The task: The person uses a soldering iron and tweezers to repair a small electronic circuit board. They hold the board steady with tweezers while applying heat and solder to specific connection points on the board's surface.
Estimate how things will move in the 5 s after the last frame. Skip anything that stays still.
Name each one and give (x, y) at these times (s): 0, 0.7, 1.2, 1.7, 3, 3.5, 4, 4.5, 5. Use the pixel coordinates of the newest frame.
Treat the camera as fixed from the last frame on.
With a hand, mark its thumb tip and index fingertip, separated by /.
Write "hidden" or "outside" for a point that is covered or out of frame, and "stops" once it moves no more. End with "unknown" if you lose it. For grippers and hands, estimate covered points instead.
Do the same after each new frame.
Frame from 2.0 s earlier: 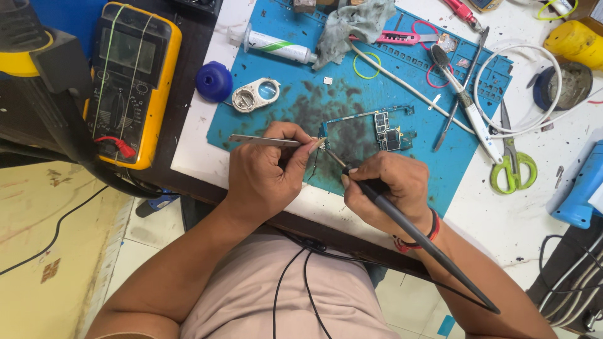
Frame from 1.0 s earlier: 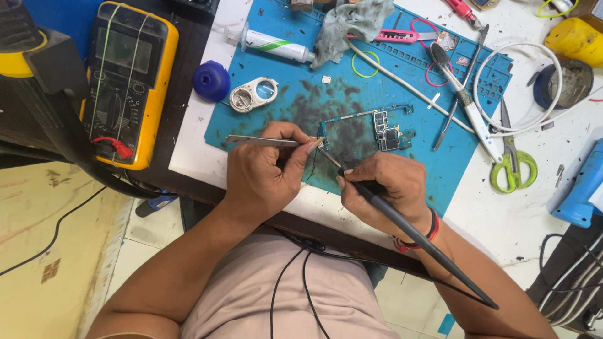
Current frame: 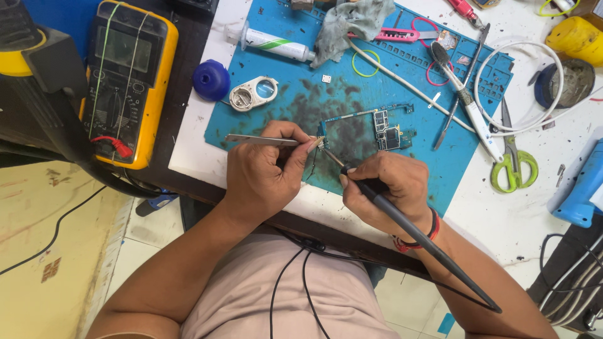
black soldering iron: (405, 224) (405, 225) (413, 216) (369, 203) (411, 241) (390, 259) (386, 258) stops
metal tweezers: (271, 141) (272, 141) (272, 139) (236, 142) (289, 154) (306, 159) stops
L-shaped phone circuit board: (381, 122) (381, 122) (381, 122) (383, 127) (345, 103) stops
left hand: (312, 142)/(301, 138) (312, 142)/(302, 139) (314, 142)/(301, 138) (287, 143)/(272, 133) (326, 162)/(320, 151) (338, 166)/(331, 164) stops
right hand: (345, 177)/(357, 173) (346, 178)/(356, 176) (355, 165)/(364, 156) (327, 164)/(344, 138) (396, 188)/(413, 168) (360, 206)/(373, 204) (354, 206)/(367, 204) stops

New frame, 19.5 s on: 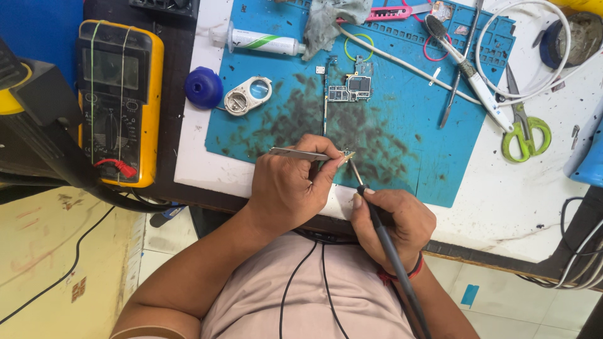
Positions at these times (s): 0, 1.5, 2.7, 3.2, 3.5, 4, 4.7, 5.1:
black soldering iron: (391, 250) (330, 190) (328, 193) (334, 207) (366, 197) (385, 211) (403, 210) (402, 215)
metal tweezers: (305, 154) (227, 157) (217, 165) (219, 154) (233, 148) (257, 125) (273, 134) (272, 136)
L-shaped phone circuit board: (339, 93) (340, 97) (308, 151) (339, 162) (336, 189) (334, 184) stops
left hand: (340, 159)/(332, 158) (271, 149)/(256, 140) (251, 152)/(234, 141) (256, 143)/(241, 133) (280, 140)/(267, 129) (303, 125)/(298, 118) (311, 125)/(304, 123) (311, 127)/(303, 125)
right hand: (359, 196)/(370, 195) (321, 143)/(329, 114) (314, 178)/(317, 136) (338, 208)/(324, 166) (345, 163)/(363, 145) (353, 173)/(364, 144) (351, 164)/(362, 157) (350, 165)/(361, 159)

